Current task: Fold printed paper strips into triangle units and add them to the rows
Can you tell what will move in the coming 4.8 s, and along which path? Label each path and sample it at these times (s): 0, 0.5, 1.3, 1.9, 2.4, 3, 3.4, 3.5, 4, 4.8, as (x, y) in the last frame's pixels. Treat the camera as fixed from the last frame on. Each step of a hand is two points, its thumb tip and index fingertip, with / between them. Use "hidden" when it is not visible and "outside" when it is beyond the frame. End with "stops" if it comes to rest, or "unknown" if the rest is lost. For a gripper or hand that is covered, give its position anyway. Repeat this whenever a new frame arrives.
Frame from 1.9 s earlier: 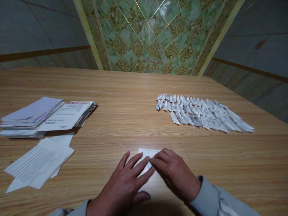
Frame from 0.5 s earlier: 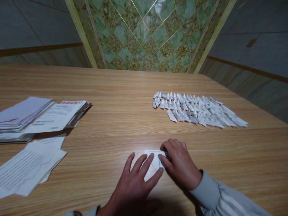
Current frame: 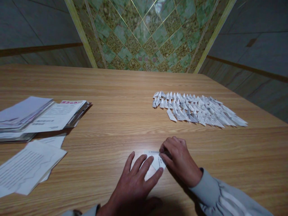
left hand: (159, 201)/(162, 170) (160, 199)/(162, 170) (155, 195)/(159, 171) (156, 196)/(160, 171) (154, 190)/(158, 169) (160, 194)/(157, 157) (150, 178)/(148, 155) (149, 170)/(148, 155) (151, 160)/(149, 159) (152, 162)/(151, 160)
right hand: (162, 153)/(162, 155) (162, 154)/(162, 156) (157, 158)/(159, 161) (161, 163)/(163, 164) (160, 168)/(159, 163) (163, 167)/(160, 160) (165, 166)/(161, 163) (166, 166)/(161, 163) (161, 160)/(161, 163) (161, 162)/(160, 156)

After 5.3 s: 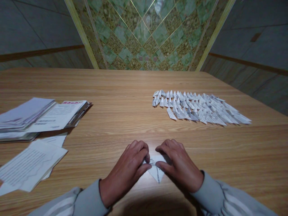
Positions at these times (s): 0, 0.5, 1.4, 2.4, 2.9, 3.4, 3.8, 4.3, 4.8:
folded printed white paper: (155, 166) (156, 159) (153, 149) (155, 149) (155, 149) (153, 148) (153, 151) (154, 155) (155, 156)
left hand: (151, 163)/(149, 164) (152, 160)/(153, 158) (147, 155)/(145, 158) (148, 154)/(154, 150) (153, 161)/(157, 155) (148, 154)/(148, 155) (152, 157)/(150, 156) (153, 155)/(154, 159) (152, 154)/(155, 159)
right hand: (158, 163)/(156, 154) (157, 154)/(161, 160) (159, 153)/(161, 155) (165, 151)/(168, 149) (161, 153)/(162, 154) (158, 158)/(159, 154) (157, 152)/(157, 154) (157, 152)/(163, 155) (162, 149)/(163, 149)

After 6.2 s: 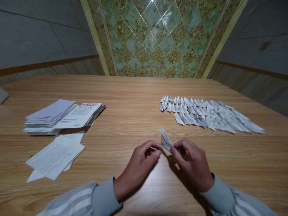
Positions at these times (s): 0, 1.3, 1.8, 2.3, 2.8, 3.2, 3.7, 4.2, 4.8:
folded printed white paper: (166, 142) (158, 159) (155, 159) (154, 160) (159, 171) (161, 163) (161, 162) (163, 162) (164, 162)
left hand: (159, 149)/(161, 150) (157, 160)/(159, 143) (153, 158)/(154, 156) (153, 156)/(154, 157) (159, 162)/(160, 165) (160, 153)/(162, 155) (159, 153)/(159, 160) (159, 154)/(160, 160) (159, 154)/(158, 158)
right hand: (173, 148)/(174, 154) (167, 159)/(162, 154) (165, 161)/(159, 161) (166, 165)/(160, 160) (163, 154)/(165, 159) (165, 151)/(166, 155) (165, 152)/(166, 158) (165, 152)/(167, 158) (165, 153)/(168, 159)

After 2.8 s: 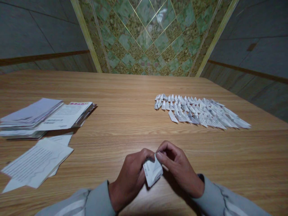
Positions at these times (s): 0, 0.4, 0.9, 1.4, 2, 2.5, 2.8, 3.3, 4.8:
folded printed white paper: (153, 170) (155, 162) (155, 161) (157, 161) (158, 161) (157, 158) (156, 162) (157, 166) (160, 161)
left hand: (153, 162)/(154, 164) (154, 152)/(156, 154) (153, 152)/(153, 159) (153, 153)/(154, 159) (153, 153)/(152, 157) (154, 152)/(155, 152) (155, 155)/(155, 161) (156, 158)/(157, 163) (156, 160)/(154, 160)

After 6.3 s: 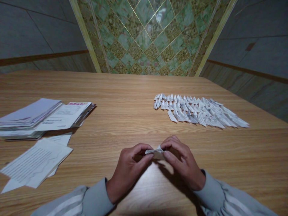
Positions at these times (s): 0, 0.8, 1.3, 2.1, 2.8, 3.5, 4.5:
folded printed white paper: (157, 154) (157, 155) (158, 156) (158, 157) (159, 157) (151, 156) (155, 166)
left hand: (152, 155)/(154, 155) (155, 157)/(156, 158) (153, 156)/(151, 152) (152, 156)/(149, 161) (154, 155)/(154, 157) (151, 147)/(150, 152) (157, 155)/(156, 164)
right hand: (162, 152)/(161, 154) (159, 153)/(161, 155) (162, 149)/(168, 156) (159, 153)/(165, 159) (161, 150)/(167, 155) (158, 156)/(165, 162) (157, 154)/(161, 160)

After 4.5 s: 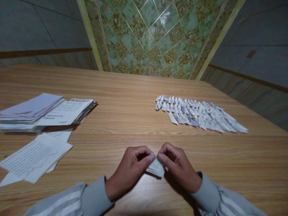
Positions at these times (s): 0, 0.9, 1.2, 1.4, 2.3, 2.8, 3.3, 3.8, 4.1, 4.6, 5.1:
folded printed white paper: (155, 166) (158, 167) (156, 155) (156, 154) (150, 154) stops
left hand: (157, 156)/(156, 164) (157, 157)/(155, 161) (154, 152)/(152, 150) (152, 151)/(150, 148) (145, 158)/(146, 158) (143, 156)/(143, 159) (145, 155)/(143, 157) (143, 153)/(143, 156) (145, 153)/(142, 156) (146, 152)/(142, 154) (145, 150)/(139, 153)
right hand: (158, 154)/(161, 161) (158, 152)/(161, 159) (160, 148)/(159, 150) (160, 147)/(159, 143) (153, 161)/(155, 161) (156, 159)/(153, 161) (152, 154)/(154, 157) (153, 153)/(154, 157) (154, 153)/(158, 157) (154, 152)/(157, 154) (153, 150)/(156, 152)

